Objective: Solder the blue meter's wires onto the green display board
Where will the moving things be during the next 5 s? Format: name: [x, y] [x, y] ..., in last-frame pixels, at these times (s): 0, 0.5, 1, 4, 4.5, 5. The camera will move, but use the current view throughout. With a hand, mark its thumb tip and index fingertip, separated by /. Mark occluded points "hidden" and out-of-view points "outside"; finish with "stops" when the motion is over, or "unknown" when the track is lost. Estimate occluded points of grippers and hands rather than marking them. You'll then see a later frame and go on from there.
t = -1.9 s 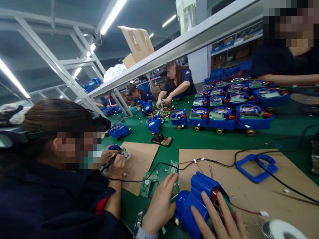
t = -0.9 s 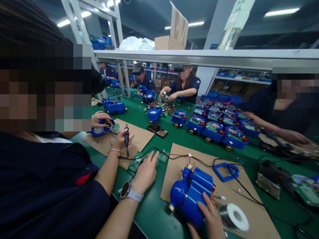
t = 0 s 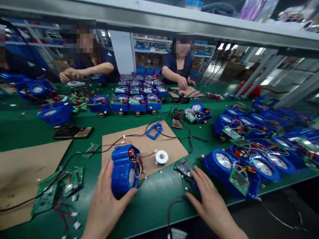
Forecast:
blue water meter: [125, 171] [124, 164] [122, 161] stops
nearly empty white solder spool: hidden [196, 114] [196, 114] [196, 114] [137, 112] [153, 167]
green and black wire stripper: [185, 171] [186, 170] [183, 164] stops
left hand: [132, 183]/[111, 160] [132, 176]/[119, 158] [167, 181]/[179, 167] unknown
right hand: [189, 191]/[190, 171] [193, 181]/[190, 167] [237, 213]/[213, 189] unknown

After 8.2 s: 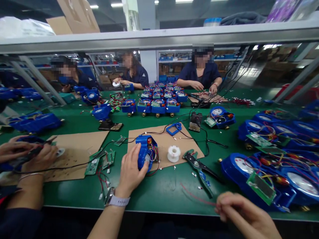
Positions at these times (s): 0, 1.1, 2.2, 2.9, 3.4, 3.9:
blue water meter: [145, 151] [139, 161] [141, 161] [132, 162] stops
green and black wire stripper: [200, 169] [200, 169] [200, 169] [200, 169] [206, 169] [199, 190]
left hand: [146, 160]/[140, 144] [142, 150]/[146, 152] [151, 155]/[154, 151] [167, 174]/[167, 179] [164, 172]/[165, 179] [173, 173]/[174, 178]
right hand: [221, 205]/[217, 207] [160, 161]/[159, 162] [187, 162]/[186, 176] unknown

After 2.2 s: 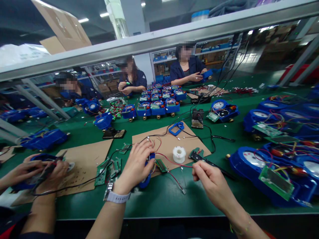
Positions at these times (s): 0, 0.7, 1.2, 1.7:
blue water meter: [146, 166] [137, 168] stops
green and black wire stripper: [203, 160] [203, 160] [212, 167] [207, 190]
left hand: [155, 159]/[158, 155] [173, 178]/[174, 183] [170, 176]/[172, 183] [180, 176]/[181, 181]

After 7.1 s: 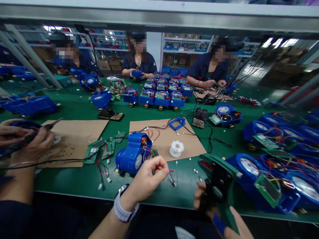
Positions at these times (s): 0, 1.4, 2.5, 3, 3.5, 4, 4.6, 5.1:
blue water meter: [134, 154] [143, 141] [154, 140] [149, 138] [144, 133] [144, 135] stops
green display board: hidden [163, 151] [176, 136] [175, 145] [173, 149] stops
left hand: [169, 168]/[166, 174] [146, 148]/[144, 138] [152, 142]/[145, 127] [149, 142]/[143, 126] [160, 142]/[166, 139] [164, 149]/[167, 148] [165, 146]/[166, 146] [170, 155]/[167, 150]

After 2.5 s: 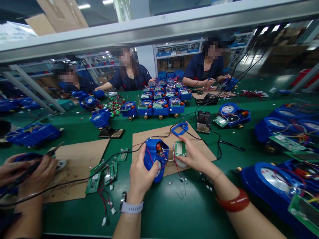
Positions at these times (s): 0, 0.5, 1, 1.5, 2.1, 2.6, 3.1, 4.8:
blue water meter: [156, 158] [150, 157] [144, 153] [145, 154] [145, 156] [145, 157] [144, 157] [146, 155]
green display board: [180, 149] [181, 160] [179, 165] [177, 167] [176, 164] stops
left hand: [155, 160]/[145, 144] [151, 160]/[143, 144] [162, 161]/[169, 157] [168, 167]/[171, 165] [169, 163]/[171, 163] [176, 174]/[172, 168] [175, 177]/[172, 171] [168, 168]/[167, 172]
right hand: [177, 156]/[178, 138] [175, 166]/[174, 151] [180, 170]/[175, 159] [182, 171]/[178, 152] [175, 176]/[179, 149] [178, 177]/[178, 150] [205, 131]/[203, 131] [222, 182]/[226, 171]

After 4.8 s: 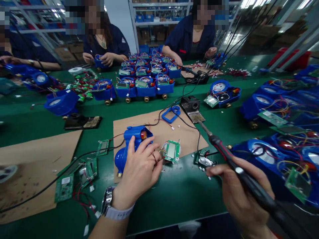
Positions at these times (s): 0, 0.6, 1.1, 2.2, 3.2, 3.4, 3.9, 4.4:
black and red soldering iron: [237, 169] [187, 133] [190, 137] [186, 134] [206, 175] [212, 187] [208, 189] [205, 190]
left hand: [161, 158]/[160, 162] [165, 161]/[165, 158] [170, 160]/[171, 160] [166, 152]/[164, 154] [163, 156]/[165, 161] stops
right hand: [224, 168]/[230, 156] [176, 157]/[179, 135] [181, 158]/[182, 139] [177, 150]/[180, 132] unknown

